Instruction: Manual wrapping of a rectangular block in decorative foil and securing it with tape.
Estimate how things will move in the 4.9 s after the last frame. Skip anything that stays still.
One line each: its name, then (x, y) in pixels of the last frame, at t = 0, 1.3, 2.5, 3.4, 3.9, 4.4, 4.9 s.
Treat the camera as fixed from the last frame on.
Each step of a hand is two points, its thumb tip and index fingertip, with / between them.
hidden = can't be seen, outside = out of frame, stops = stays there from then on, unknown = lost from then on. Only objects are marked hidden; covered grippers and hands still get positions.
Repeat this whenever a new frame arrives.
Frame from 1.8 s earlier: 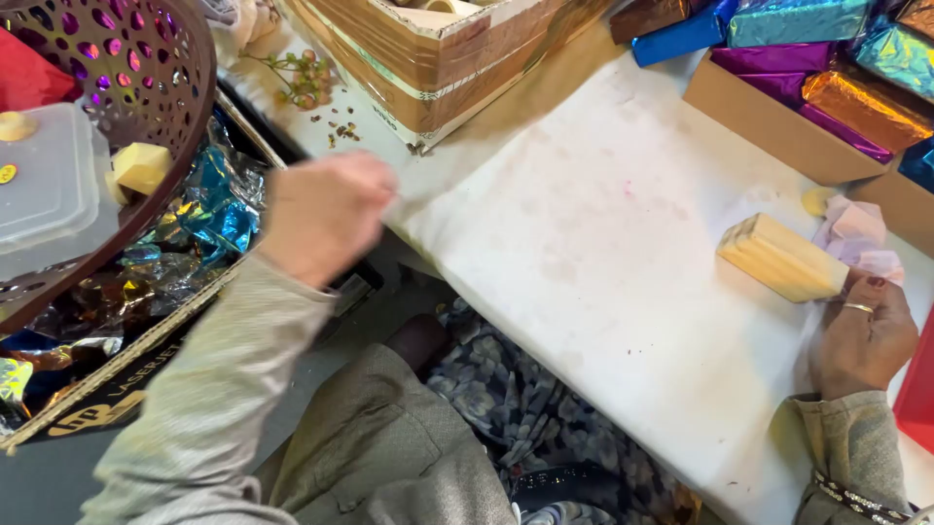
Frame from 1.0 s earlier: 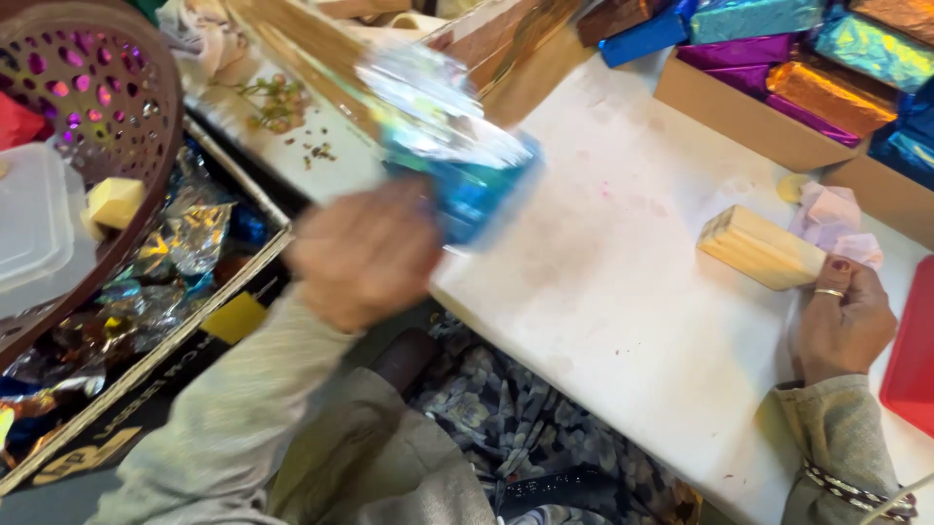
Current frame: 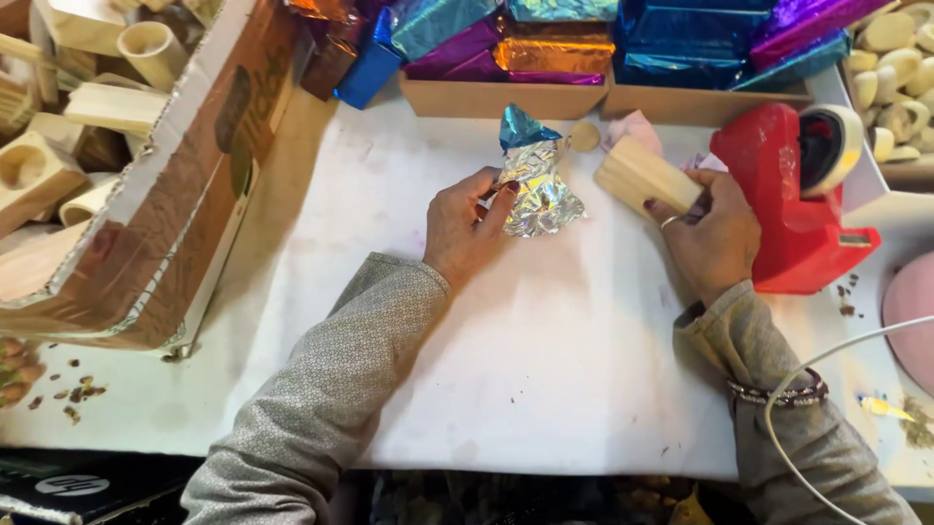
blue and silver foil sheet: (534, 175) (592, 203) (566, 226) (556, 231) (559, 244) (544, 252) (562, 234)
left hand: (511, 191)/(510, 189) (516, 198)/(526, 194) (510, 178)/(519, 194) (522, 200)/(519, 198) (502, 178)/(510, 188) (500, 175)/(505, 187) (513, 204)/(517, 183)
right hand: (650, 209)/(691, 182) (633, 210)/(638, 239) (643, 209)/(632, 189) (622, 237)/(610, 216) (629, 208)/(623, 213) (614, 226)/(610, 226) (631, 220)/(640, 206)

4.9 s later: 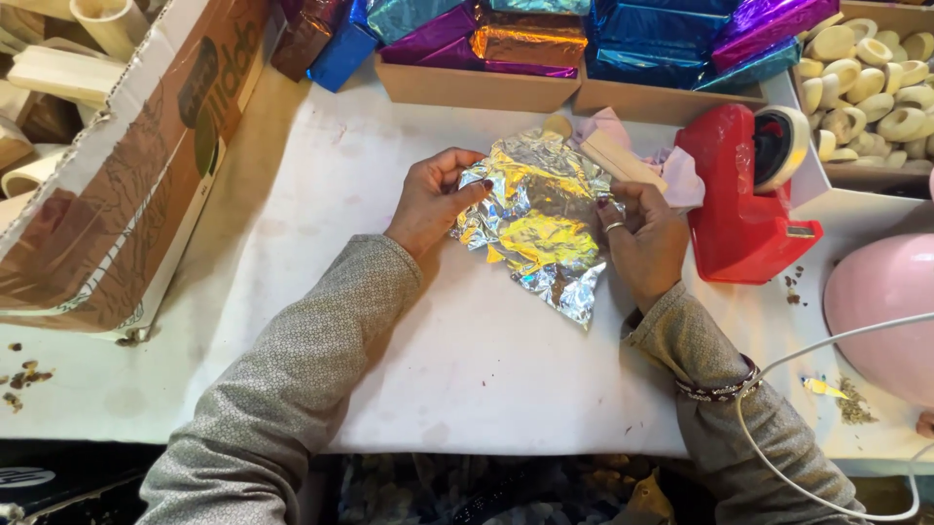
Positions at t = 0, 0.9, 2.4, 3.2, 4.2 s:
blue and silver foil sheet: (537, 219) (514, 210) (546, 218) (550, 223) (534, 230)
left hand: (488, 188)/(492, 166) (457, 174)/(458, 144) (534, 237)/(540, 233) (543, 244)/(545, 238) (537, 218)/(526, 226)
right hand: (603, 208)/(611, 195) (526, 285)/(536, 210) (561, 233)/(565, 216) (570, 225)/(578, 222) (558, 240)/(564, 235)

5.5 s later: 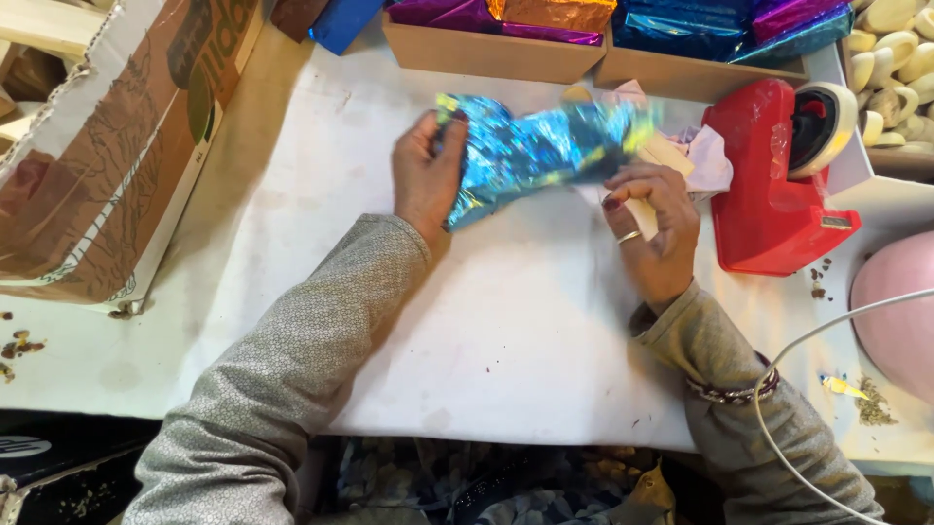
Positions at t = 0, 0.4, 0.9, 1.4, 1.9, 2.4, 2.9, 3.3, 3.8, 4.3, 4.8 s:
rectangular wooden block: (657, 155) (657, 155) (657, 155) (657, 155) (657, 155) (657, 155) (657, 155) (657, 155) (657, 155) (623, 148) (648, 125)
blue and silver foil sheet: (533, 150) (526, 143) (532, 142) (593, 189) (559, 238) (543, 245) (529, 219) (534, 197) (540, 207) (542, 204) (529, 194)
left hand: (468, 122)/(475, 132) (446, 106)/(454, 121) (450, 110)/(458, 129) (570, 262)/(568, 249) (547, 219)/(555, 194) (523, 180)/(528, 181) (491, 145)/(488, 143) (514, 165)/(511, 116) (543, 284)/(546, 206) (537, 250)/(545, 198) (532, 268)/(548, 221)
right hand: (610, 203)/(619, 203) (620, 229)/(623, 222) (616, 209)/(616, 215) (658, 232)/(651, 253) (605, 215)/(603, 202) (601, 213)/(596, 210) (612, 214)/(616, 209) (537, 269)/(541, 218) (620, 193)/(632, 170) (622, 180)/(644, 140) (623, 171)/(668, 141)

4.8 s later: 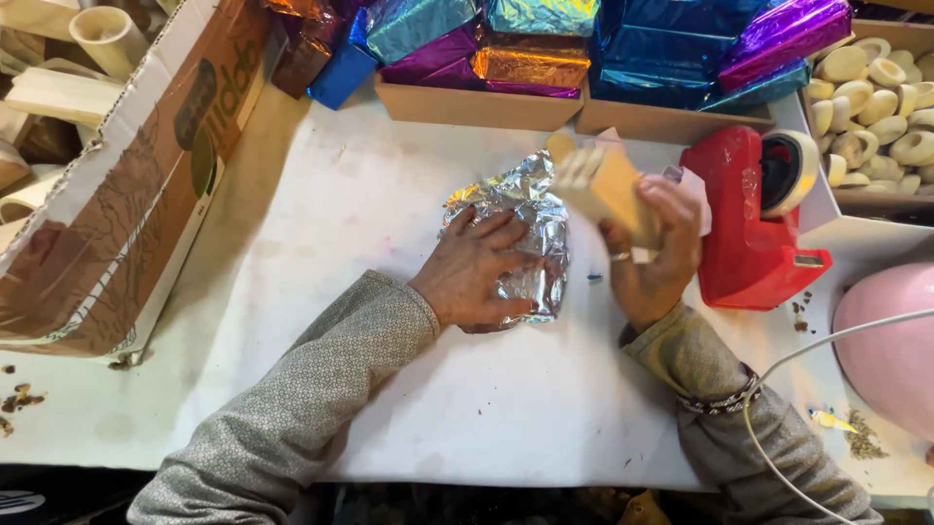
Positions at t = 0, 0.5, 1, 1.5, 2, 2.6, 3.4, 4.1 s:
rectangular wooden block: (610, 193) (558, 231) (601, 205) (627, 197) (560, 234) (541, 240) (547, 228) (537, 233)
blue and silver foil sheet: (518, 233) (521, 248) (526, 223) (516, 204) (528, 199) (530, 203) (540, 221) (534, 227)
left hand: (523, 306)/(538, 259) (507, 259)/(501, 185) (519, 289)/(526, 240) (537, 318)/(549, 274) (546, 332)/(551, 311) (508, 231)/(507, 199) (511, 277)/(510, 261) (515, 249)/(502, 231)
right hand: (607, 213)/(647, 185) (554, 245)/(568, 215) (604, 212)/(622, 193) (619, 213)/(639, 195) (560, 243)/(571, 216) (540, 260)/(555, 214) (546, 256)/(570, 206) (594, 253)/(552, 219)

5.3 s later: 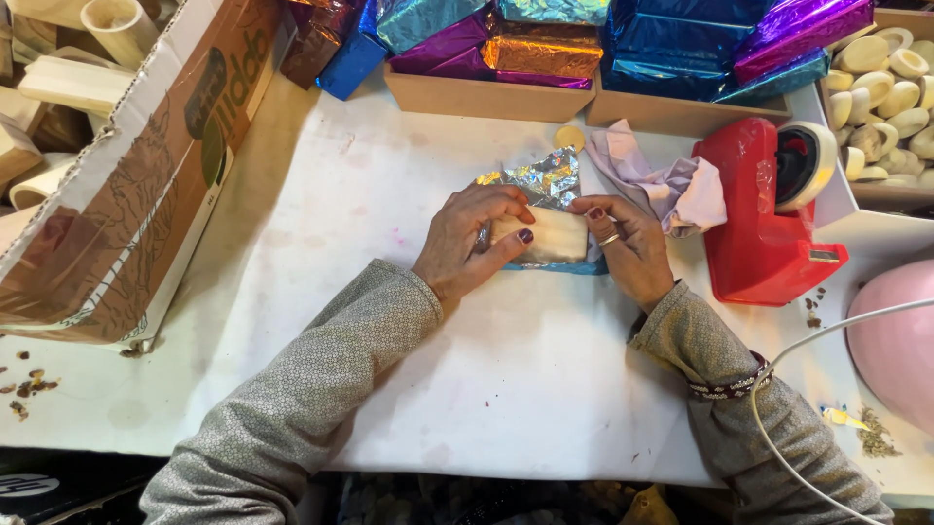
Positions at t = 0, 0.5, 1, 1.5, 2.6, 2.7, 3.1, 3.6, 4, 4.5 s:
rectangular wooden block: (539, 235) (535, 246) (537, 245) (527, 230) (524, 220) (525, 223) (522, 226) (521, 233) (517, 244) (533, 239)
blue and silver foil sheet: (543, 207) (538, 212) (531, 215) (532, 220) (527, 229) (527, 227) (519, 217) (516, 217) (533, 229) (533, 239)
left hand: (523, 238)/(518, 225) (514, 217)/(516, 202) (524, 263)/(527, 206) (517, 234)/(513, 188) (508, 252)/(513, 189) (509, 258)/(520, 194) (472, 177)/(458, 147) (508, 196)/(495, 179) (506, 211)/(512, 205) (507, 264)/(516, 228)
right hand: (593, 213)/(575, 209) (550, 263)/(558, 209) (548, 277)/(557, 221) (550, 262)/(552, 214) (550, 249)/(557, 198) (548, 255)/(556, 194) (544, 258)/(546, 201) (550, 263)/(541, 206) (540, 261)/(543, 212) (546, 258)/(604, 161)

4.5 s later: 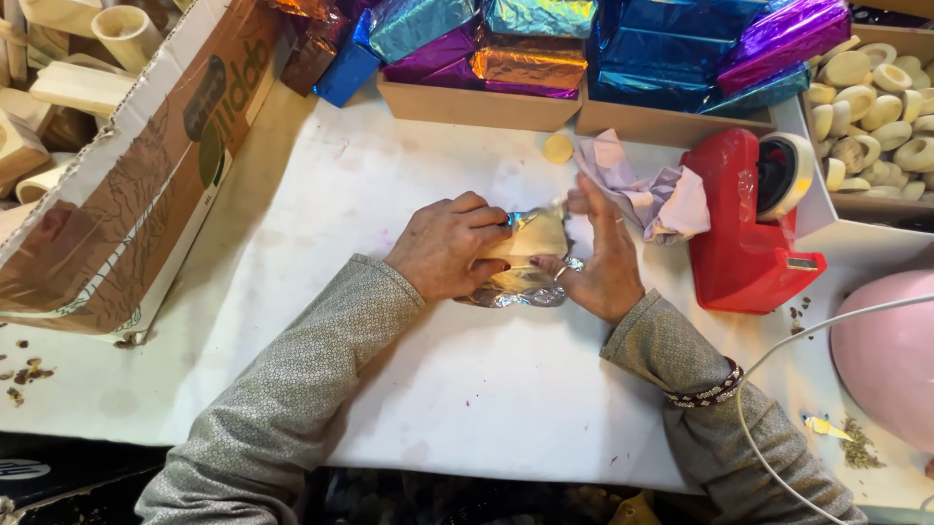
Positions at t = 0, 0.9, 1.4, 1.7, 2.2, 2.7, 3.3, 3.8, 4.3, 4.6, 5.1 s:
left hand: (496, 272)/(505, 237) (495, 266)/(509, 244) (497, 258)/(501, 242) (501, 259)/(516, 200) (501, 253)/(496, 236) (490, 269)/(503, 206) (487, 256)/(493, 228) (487, 251)/(484, 243) (495, 237)/(478, 241) (496, 246)/(496, 235) (498, 248)/(488, 241)
right hand: (536, 266)/(591, 172) (558, 241)/(569, 187) (572, 249)/(564, 238) (570, 260)/(565, 248) (545, 258)/(544, 230) (552, 252)/(548, 240) (553, 250)/(550, 237) (554, 253)/(549, 237) (551, 254)/(547, 239) (552, 255)/(549, 239) (563, 260)/(561, 245)

